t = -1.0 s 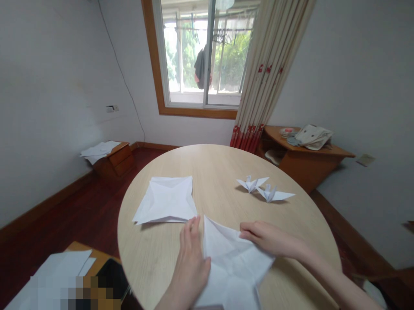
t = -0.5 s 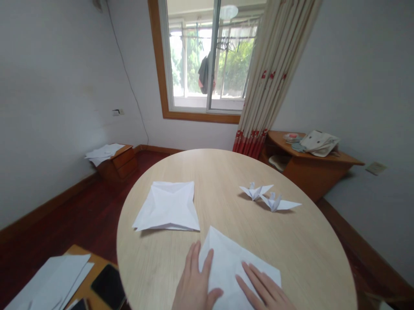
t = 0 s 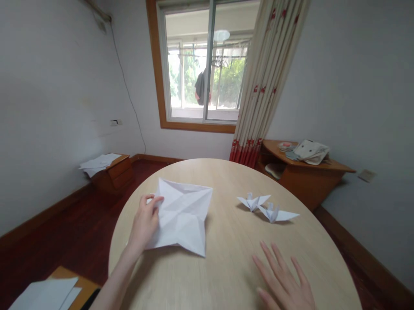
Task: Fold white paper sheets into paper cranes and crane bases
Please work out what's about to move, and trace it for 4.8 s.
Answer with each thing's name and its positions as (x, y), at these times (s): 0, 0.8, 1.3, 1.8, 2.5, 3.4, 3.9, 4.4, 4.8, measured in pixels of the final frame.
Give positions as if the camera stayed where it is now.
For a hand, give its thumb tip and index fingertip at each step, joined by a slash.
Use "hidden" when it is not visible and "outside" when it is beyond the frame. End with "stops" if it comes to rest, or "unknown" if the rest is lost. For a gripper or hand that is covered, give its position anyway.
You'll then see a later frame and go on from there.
creased white paper sheet: (181, 215) (166, 208) stops
white paper crane: (274, 214) (253, 257) outside (226, 302) (222, 279) (224, 274) (235, 297) (240, 297) (234, 286)
left hand: (158, 209)/(164, 202) (207, 252)/(212, 247) outside/(228, 309) (206, 279)/(217, 285) (215, 282)/(217, 281) (214, 287)/(217, 266) (216, 304)/outside outside (231, 304)/(230, 309)

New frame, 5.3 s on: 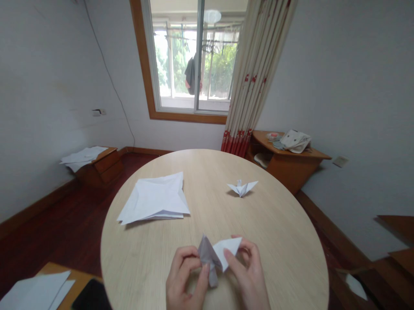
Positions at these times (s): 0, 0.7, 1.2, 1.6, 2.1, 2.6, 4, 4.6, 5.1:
white paper crane: (217, 257) (219, 261) (216, 261) (211, 262) (219, 273) (213, 269) (207, 278) (212, 276) (212, 273)
left hand: (201, 262)/(206, 270) (207, 265)/(215, 268) (207, 265)/(207, 269) (211, 275)/(210, 261) (205, 270)/(206, 261) (205, 286)/(211, 282) (202, 244)/(201, 251) (204, 261)/(211, 261) (196, 249)/(196, 261)
right hand: (227, 250)/(234, 246) (219, 256)/(217, 256) (222, 265)/(221, 266) (222, 266)/(220, 270) (239, 279)/(228, 284) (226, 272)/(219, 252) (219, 279)/(210, 252) (218, 245)/(217, 257) (228, 253)/(227, 257)

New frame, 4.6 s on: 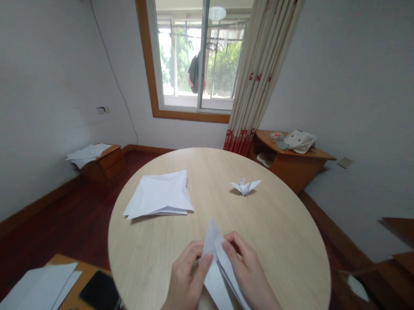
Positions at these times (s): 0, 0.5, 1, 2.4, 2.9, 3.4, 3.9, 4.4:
white paper crane: (218, 269) (218, 266) (230, 256) (174, 188) (164, 185) stops
white paper crane: (245, 187) (245, 187) (245, 187) (245, 187) (241, 186) (237, 250) (238, 289) (226, 292)
left hand: (209, 254)/(216, 255) (202, 243)/(201, 254) (207, 280)/(220, 276) (161, 192)/(160, 190) (155, 182)/(154, 178) (226, 250)/(231, 231) (228, 285)/(229, 269) (210, 268)/(212, 269)
right hand: (223, 240)/(221, 252) (232, 248)/(231, 252) (233, 234)/(236, 238) unknown

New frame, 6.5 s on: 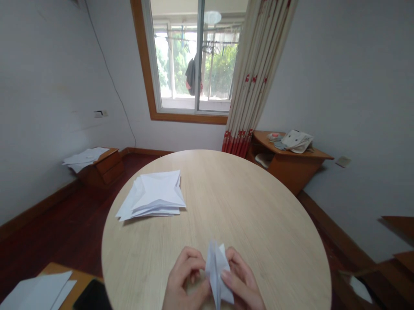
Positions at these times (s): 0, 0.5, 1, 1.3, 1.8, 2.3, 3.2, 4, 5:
white paper crane: (218, 272) (243, 284) (224, 267) (215, 259) (209, 253) (210, 262) (216, 279) (212, 273) (209, 281)
right hand: (225, 272)/(222, 271) (241, 257)/(233, 275) unknown

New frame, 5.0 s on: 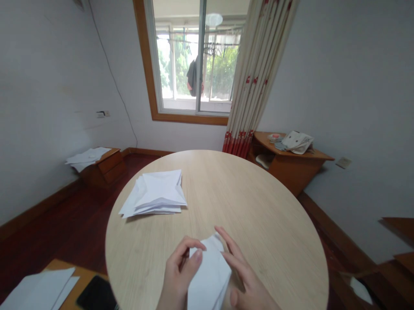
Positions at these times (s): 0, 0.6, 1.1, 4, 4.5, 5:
white paper crane: (209, 274) (219, 270) (205, 256) (161, 187) stops
left hand: (202, 250)/(203, 255) (212, 288)/(208, 250) (198, 254)/(195, 233) outside outside (93, 239)/(100, 233)
right hand: (224, 295)/(205, 251) (217, 265)/(218, 241) (208, 261)/(210, 230) (213, 228)/(210, 215) unknown

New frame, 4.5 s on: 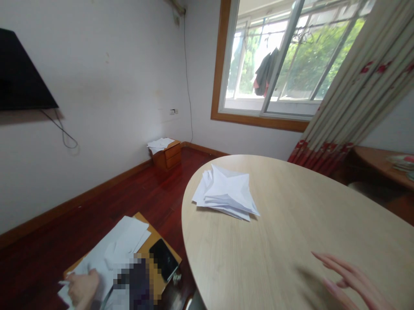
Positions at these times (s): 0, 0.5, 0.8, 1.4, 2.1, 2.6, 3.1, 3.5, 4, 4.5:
folded white paper crane: hidden (203, 218) (271, 267) (292, 294) (306, 297) (306, 294) (301, 278) (308, 275) (320, 287) (313, 295)
left hand: (91, 266)/(69, 279) (203, 221)/(198, 216) (271, 270)/(260, 252) (263, 282)/(282, 295) (302, 306)/(299, 289) (304, 293)/(268, 258) (307, 300)/(287, 288) (301, 290)/(290, 279) (300, 306)/(300, 295) outside

